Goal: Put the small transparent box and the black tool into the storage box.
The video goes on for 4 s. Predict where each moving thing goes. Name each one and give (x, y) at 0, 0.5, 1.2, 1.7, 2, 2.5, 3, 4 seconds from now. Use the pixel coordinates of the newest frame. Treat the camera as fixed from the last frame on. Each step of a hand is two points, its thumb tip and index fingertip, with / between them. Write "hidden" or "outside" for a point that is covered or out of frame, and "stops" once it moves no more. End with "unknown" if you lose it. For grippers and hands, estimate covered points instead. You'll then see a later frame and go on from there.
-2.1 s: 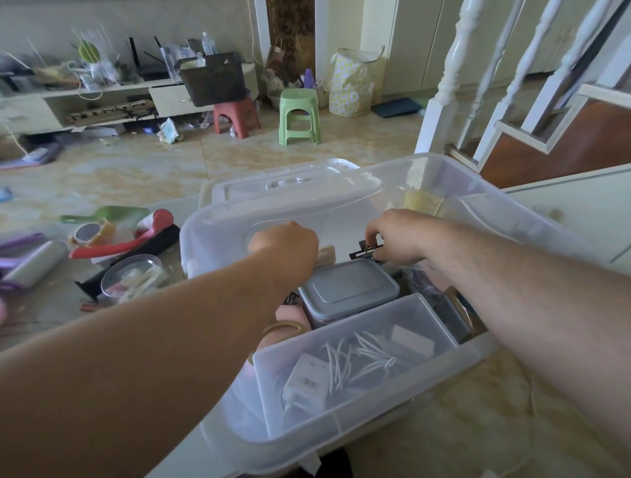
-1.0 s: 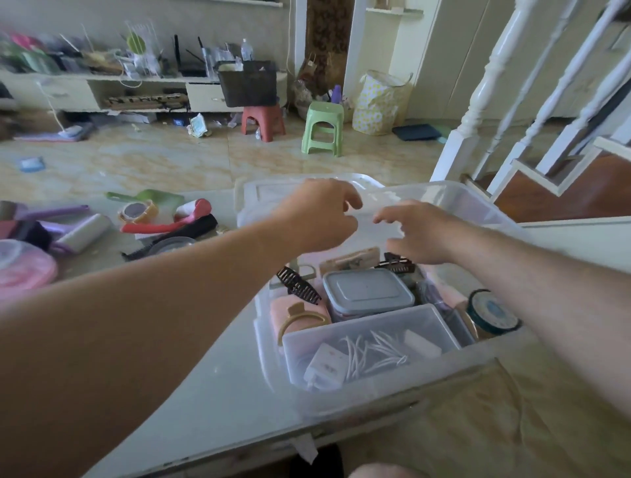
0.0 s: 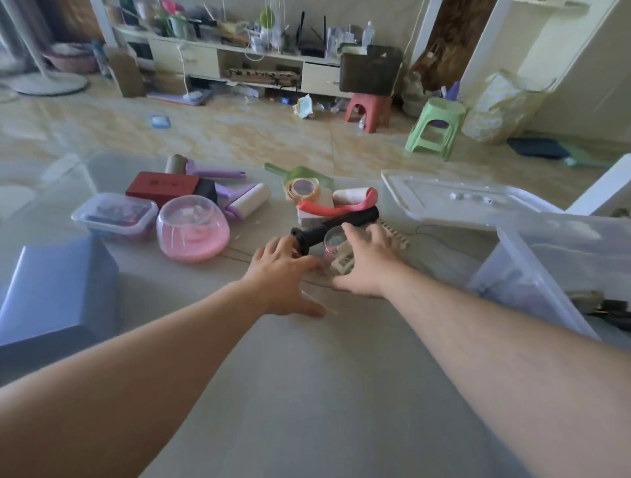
small round transparent box: (342, 250) (346, 294) (351, 341) outside outside outside outside outside
white cotton swab: (329, 310) (315, 320) (290, 336) outside hidden hidden hidden hidden
left hand: (330, 314)/(326, 266) (303, 317)/(314, 306) (259, 339)/(270, 327) (572, 217)/(565, 222) outside (609, 332)/outside outside (486, 233)/(498, 234)
right hand: (323, 281)/(344, 227) (334, 315)/(354, 263) (339, 378)/(362, 286) outside outside outside outside outside

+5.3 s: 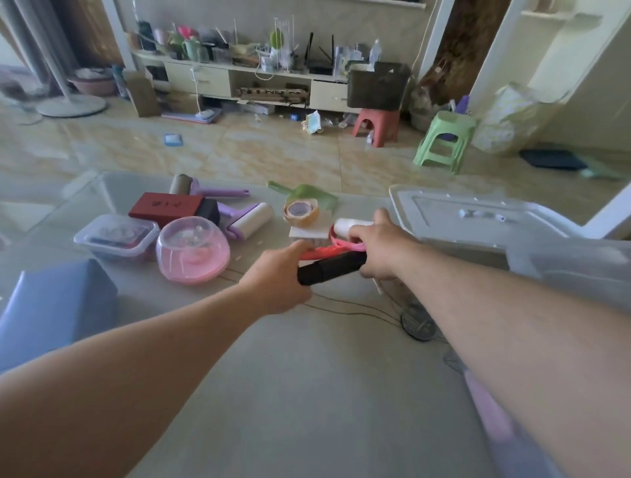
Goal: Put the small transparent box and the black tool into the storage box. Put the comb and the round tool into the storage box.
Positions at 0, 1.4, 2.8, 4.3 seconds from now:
black cylindrical tool: (330, 268) outside outside hidden
red lint roller: (340, 239) outside outside hidden
beige comb-toothed hair claw: (427, 277) (427, 277) (427, 277) (392, 271)
round black needle case: (418, 324) hidden hidden (432, 329)
left hand: (304, 285)/(318, 249) (610, 369)/(600, 362) (621, 368)/(627, 339) (422, 340)/(441, 316)
right hand: (370, 268)/(356, 251) outside outside (394, 289)/(393, 270)

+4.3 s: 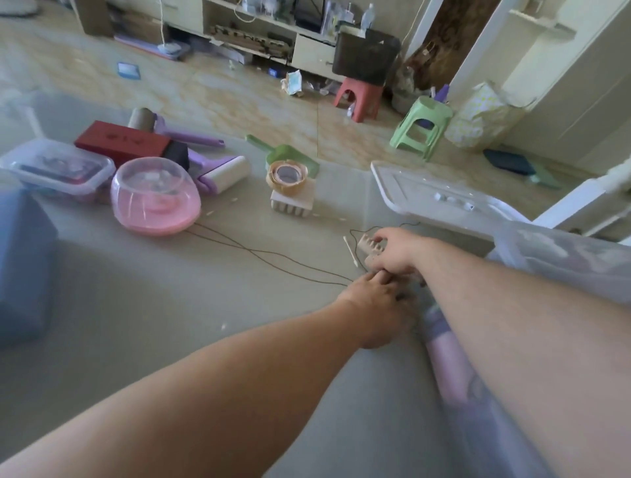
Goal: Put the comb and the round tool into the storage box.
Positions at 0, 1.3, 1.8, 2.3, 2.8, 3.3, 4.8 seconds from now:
beige comb-toothed hair claw: (371, 245) (325, 303) (326, 306) outside (613, 359) (553, 362) (545, 363)
round black needle case: (402, 304) (252, 376) stops
small clear round lid: hidden (278, 316) (289, 326) (483, 245) hidden hidden hidden
left hand: (392, 313)/(412, 292) (277, 326)/(292, 296) (270, 326)/(280, 325) (509, 203)/(503, 231) (571, 375)/(520, 335) (531, 312)/(525, 297) (368, 236)/(408, 242)
right hand: (371, 263)/(371, 244) (314, 317)/(326, 287) (316, 319)/(328, 290) outside (624, 374)/(591, 341) (551, 366)/(553, 356) (577, 288)/(558, 275)

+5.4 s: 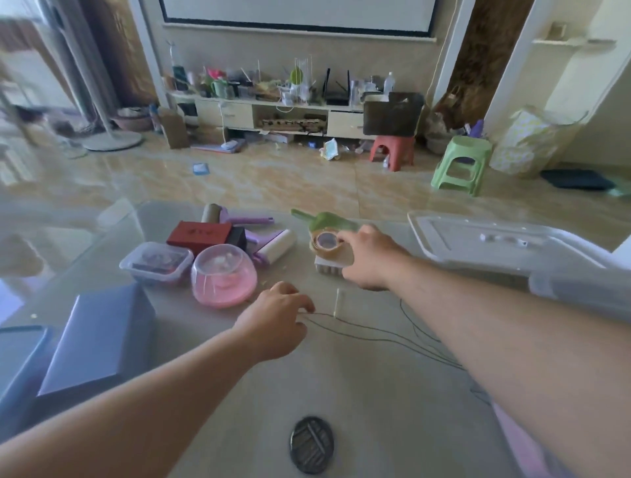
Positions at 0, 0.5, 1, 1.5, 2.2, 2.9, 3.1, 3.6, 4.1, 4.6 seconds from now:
tan tape roll: (327, 242) (330, 241) (366, 220) outside outside outside outside stops
white honeycomb holder: (330, 264) (334, 269) (361, 263) outside outside outside stops
white cotton swab: (336, 303) (336, 303) (336, 303) (336, 303) (336, 303) (336, 303) (336, 303) (336, 303) (336, 303) (330, 325)
left hand: (301, 325)/(316, 309) (326, 264)/(311, 252) (357, 286)/(358, 211) outside outside outside (504, 367)/(515, 339) (312, 467)/(331, 388) (293, 297)/(303, 279) (288, 342)/(293, 335)
right hand: (346, 270)/(336, 239) (321, 253)/(330, 245) (346, 241)/(360, 231) outside outside outside outside (379, 325)/(364, 295) (375, 288)/(364, 281) (324, 322)/(339, 318)

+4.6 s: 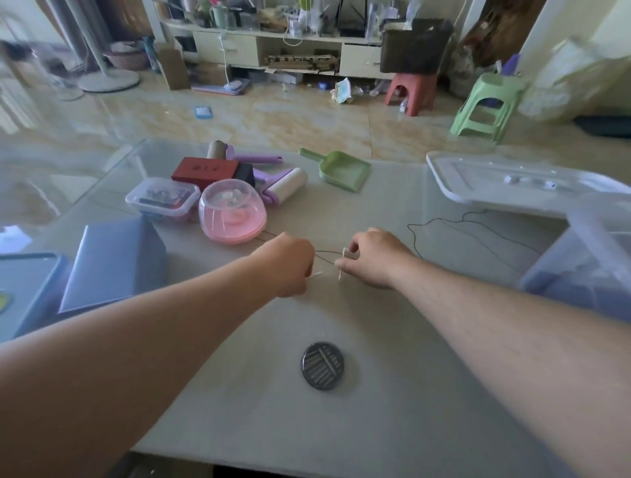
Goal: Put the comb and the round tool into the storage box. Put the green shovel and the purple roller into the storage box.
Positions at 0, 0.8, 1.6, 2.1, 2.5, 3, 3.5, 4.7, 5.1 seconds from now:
round black needle case: (322, 366) (322, 366) (554, 307) outside outside stops
white cotton swab: (342, 263) (336, 301) outside outside outside (618, 333) hidden hidden hidden
purple roller with white roll: (283, 186) (283, 186) (283, 186) (283, 186) (283, 186) (283, 186) (283, 186) (330, 212) (353, 229)
left hand: (300, 277)/(304, 271) (333, 347)/(333, 317) (624, 382)/(578, 270) outside outside outside (364, 259)/(371, 218) (306, 221)/(319, 201) (323, 225)/(331, 217)
right hand: (336, 259)/(351, 257) (340, 306)/(340, 301) outside outside outside (629, 291)/outside (512, 180)/(497, 147) (383, 213)/(370, 201) (372, 203)/(365, 207)

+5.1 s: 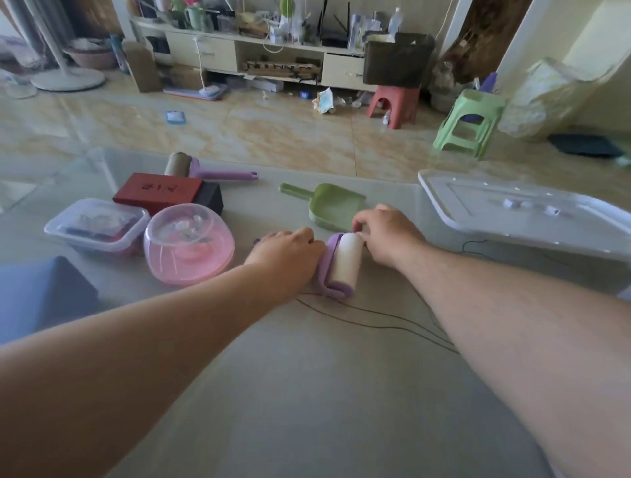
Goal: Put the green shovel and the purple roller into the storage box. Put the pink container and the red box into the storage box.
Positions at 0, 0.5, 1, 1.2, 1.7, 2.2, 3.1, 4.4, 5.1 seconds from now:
green shovel: (334, 206) (377, 311) (366, 326) (343, 363) (335, 386) hidden outside outside hidden
purple roller with white roll: (340, 264) (250, 426) (240, 398) (264, 386) (265, 429) hidden outside outside hidden
left hand: (305, 260)/(314, 249) (175, 450)/(165, 441) (199, 425)/(190, 399) (216, 419)/(212, 401) outside unknown
right hand: (362, 231)/(354, 235) (456, 335)/(444, 302) (354, 340)/(367, 349) (341, 374)/(383, 355) (399, 460)/(389, 413) unknown

